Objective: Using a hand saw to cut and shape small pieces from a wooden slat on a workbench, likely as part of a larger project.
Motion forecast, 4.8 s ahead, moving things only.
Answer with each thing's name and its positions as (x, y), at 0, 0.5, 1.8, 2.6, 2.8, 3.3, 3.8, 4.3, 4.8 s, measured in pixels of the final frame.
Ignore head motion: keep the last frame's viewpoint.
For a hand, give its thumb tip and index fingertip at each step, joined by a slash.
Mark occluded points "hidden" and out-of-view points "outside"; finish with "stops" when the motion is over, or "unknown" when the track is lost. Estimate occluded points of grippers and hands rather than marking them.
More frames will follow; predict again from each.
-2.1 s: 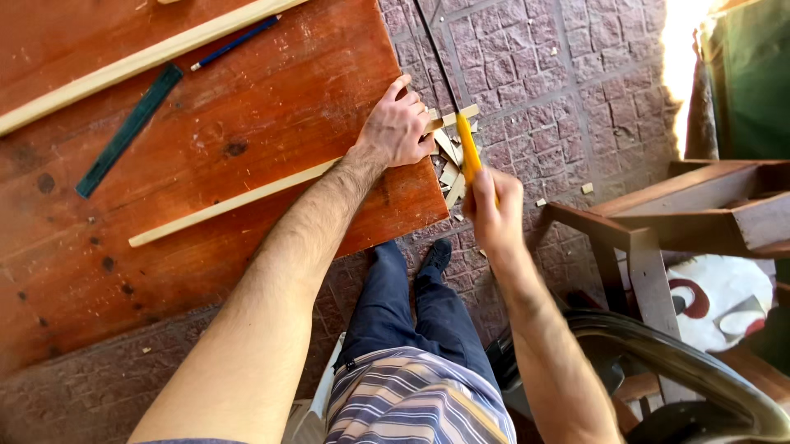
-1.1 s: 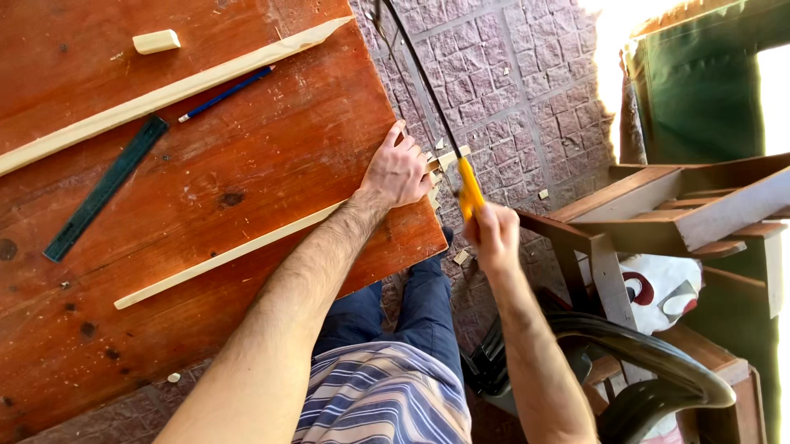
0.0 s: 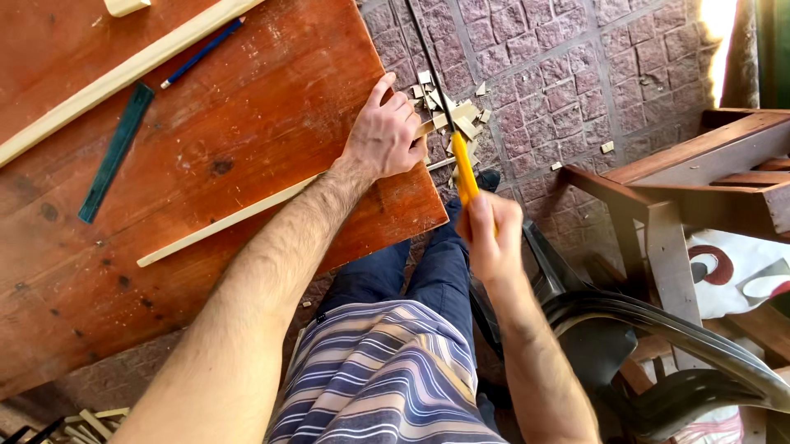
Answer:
yellow-handled hacksaw: (448, 115) (441, 113) (484, 209) (424, 96) (477, 198) (478, 216) (487, 219) (471, 227) (450, 223)
left hand: (425, 136)/(411, 124) (427, 133)/(410, 120) (429, 138)/(411, 130) (434, 133)/(413, 123) (430, 137)/(411, 129) (427, 134)/(409, 132) (428, 132)/(406, 124) (422, 134)/(404, 133) (404, 133)/(394, 121)
right hand: (476, 196)/(468, 240) (473, 186)/(468, 232) (532, 303)/(532, 355) (462, 159)/(458, 221) (526, 284)/(528, 349) (519, 307)/(517, 362) (526, 302)/(520, 347) (511, 305)/(511, 329) (494, 298)/(491, 315)

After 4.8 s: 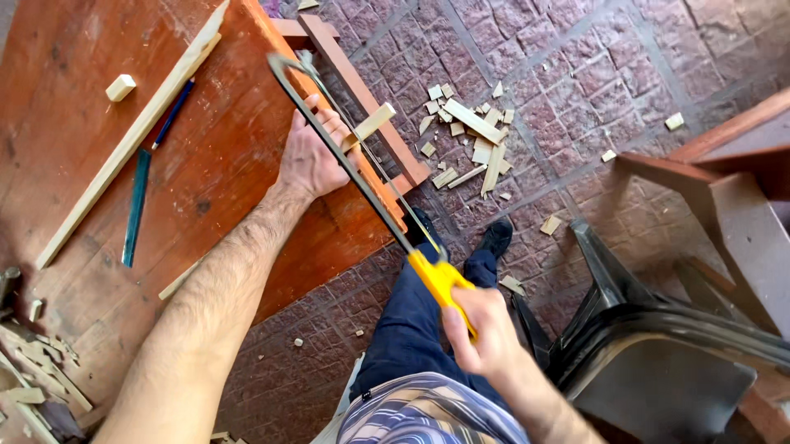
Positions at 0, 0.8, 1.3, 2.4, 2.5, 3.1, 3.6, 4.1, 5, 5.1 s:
yellow-handled hacksaw: (393, 228) (348, 131) (363, 132) (358, 116) (387, 158) (401, 194) (354, 58) (450, 82) (393, 149) (393, 151)
thin wooden slat: (274, 203) (242, 231) (266, 211) (266, 212) (269, 215) (270, 214) (270, 213) (268, 206) (269, 198) (270, 198)
left hand: (362, 145)/(349, 135) (364, 145)/(352, 134) (368, 141)/(360, 130) (382, 134)/(367, 132) (383, 137)/(367, 133) (388, 139)/(370, 138) (388, 137)/(375, 130) (387, 123)/(372, 123) (368, 110)/(365, 114) (372, 112)/(365, 114)
right hand: (449, 309)/(457, 331) (399, 200)/(405, 233) (403, 205)/(405, 241) (400, 197)/(408, 236) (427, 243)/(429, 279) (436, 296)/(446, 328) (424, 149)/(418, 181) (526, 242)/(523, 267) (475, 280)/(493, 306) (475, 283)/(492, 305)

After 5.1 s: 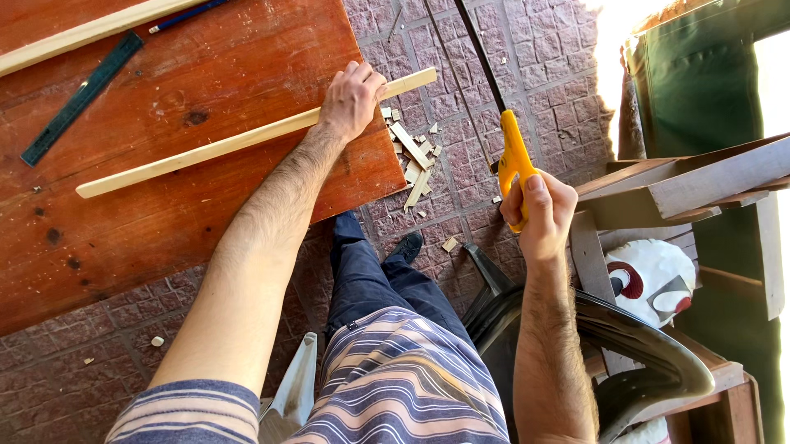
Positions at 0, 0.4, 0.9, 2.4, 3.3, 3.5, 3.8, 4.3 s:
yellow-handled hacksaw: (494, 86) (482, 94) (455, 111) (434, 160) (446, 174) (439, 149) (444, 186) (446, 199)
thin wooden slat: (259, 133) (260, 130) (276, 186) (276, 174) (271, 169) stops
left hand: (386, 90)/(378, 89) (405, 107)/(391, 93) (406, 133)/(391, 128) (407, 138)/(395, 136) (403, 137)/(393, 141) (409, 139)/(394, 142) (400, 140)/(390, 145) (409, 142)/(392, 142)
right hand: (533, 178)/(515, 214) (513, 181)/(493, 210) (477, 190)/(463, 218) (450, 228)/(440, 259) (464, 248)/(451, 281) (459, 220)/(445, 251) (464, 262)/(452, 294) (466, 275)/(451, 304)

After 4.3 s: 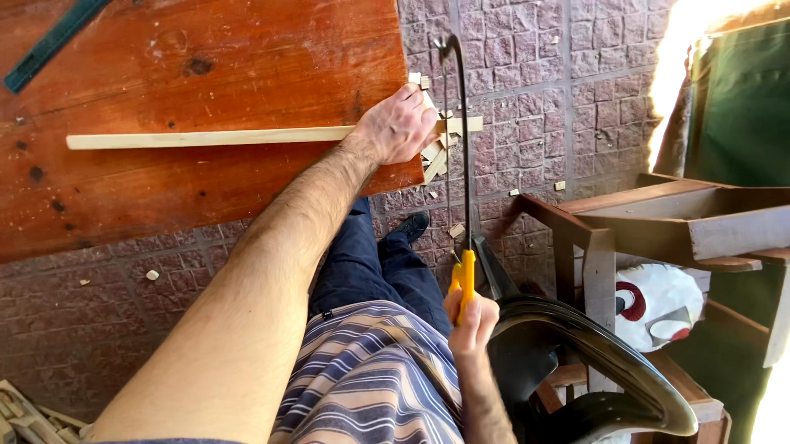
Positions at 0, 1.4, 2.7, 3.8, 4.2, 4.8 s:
yellow-handled hacksaw: (468, 210) (468, 151) (467, 148) (467, 123) (472, 183) (472, 167)
right hand: (474, 300)/(451, 323) (475, 242)/(446, 269) (483, 235)/(455, 268) (482, 205)/(461, 239) (484, 269)/(460, 296) (481, 252)/(456, 284)

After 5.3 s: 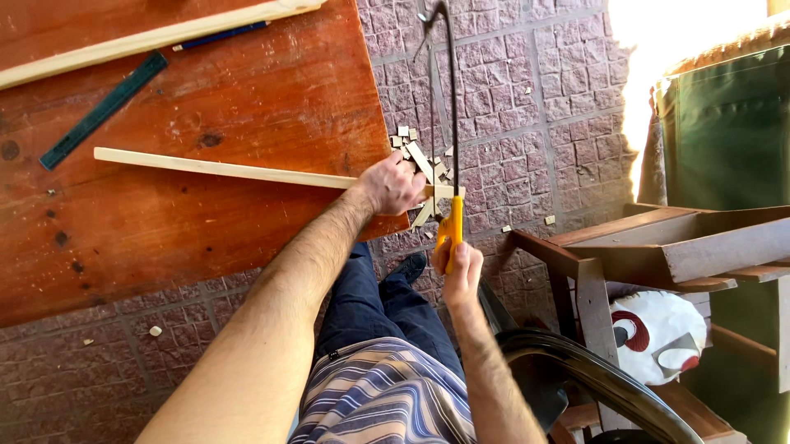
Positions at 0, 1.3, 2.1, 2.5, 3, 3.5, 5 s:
yellow-handled hacksaw: (456, 163) (450, 173) (460, 229) (456, 177) (444, 160) (446, 174) (461, 216)
thin wooden slat: (279, 176) (284, 200) (284, 201) (282, 199) (286, 200) (283, 198) (290, 200)
left hand: (426, 196)/(411, 186) (428, 191)/(411, 182) (429, 187)/(413, 179) (428, 186)/(412, 177) stops
right hand: (464, 242)/(440, 270) (464, 253)/(445, 284) (479, 307)/(457, 335) (473, 256)/(449, 280) (457, 234)/(438, 262) (459, 247)/(439, 276) (480, 294)/(458, 331)

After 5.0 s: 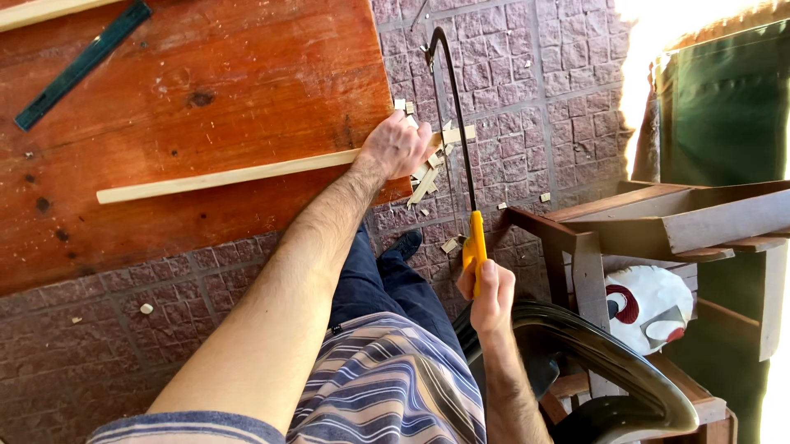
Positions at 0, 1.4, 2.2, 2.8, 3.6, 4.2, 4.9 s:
yellow-handled hacksaw: (469, 180) (467, 134) (446, 89) (586, 124) (474, 147) (451, 144) (448, 153)
left hand: (433, 152)/(419, 139) (435, 151)/(419, 143) (434, 151)/(418, 141) (428, 148)/(416, 142) (415, 143)/(400, 132) (417, 144)/(400, 134) (419, 142)/(414, 124)
right hand: (488, 258)/(465, 297) (495, 214)/(506, 218) (458, 159)/(467, 164) (594, 231)/(561, 257) (490, 237)/(476, 258) (470, 229)/(455, 245) (465, 234)/(451, 248)

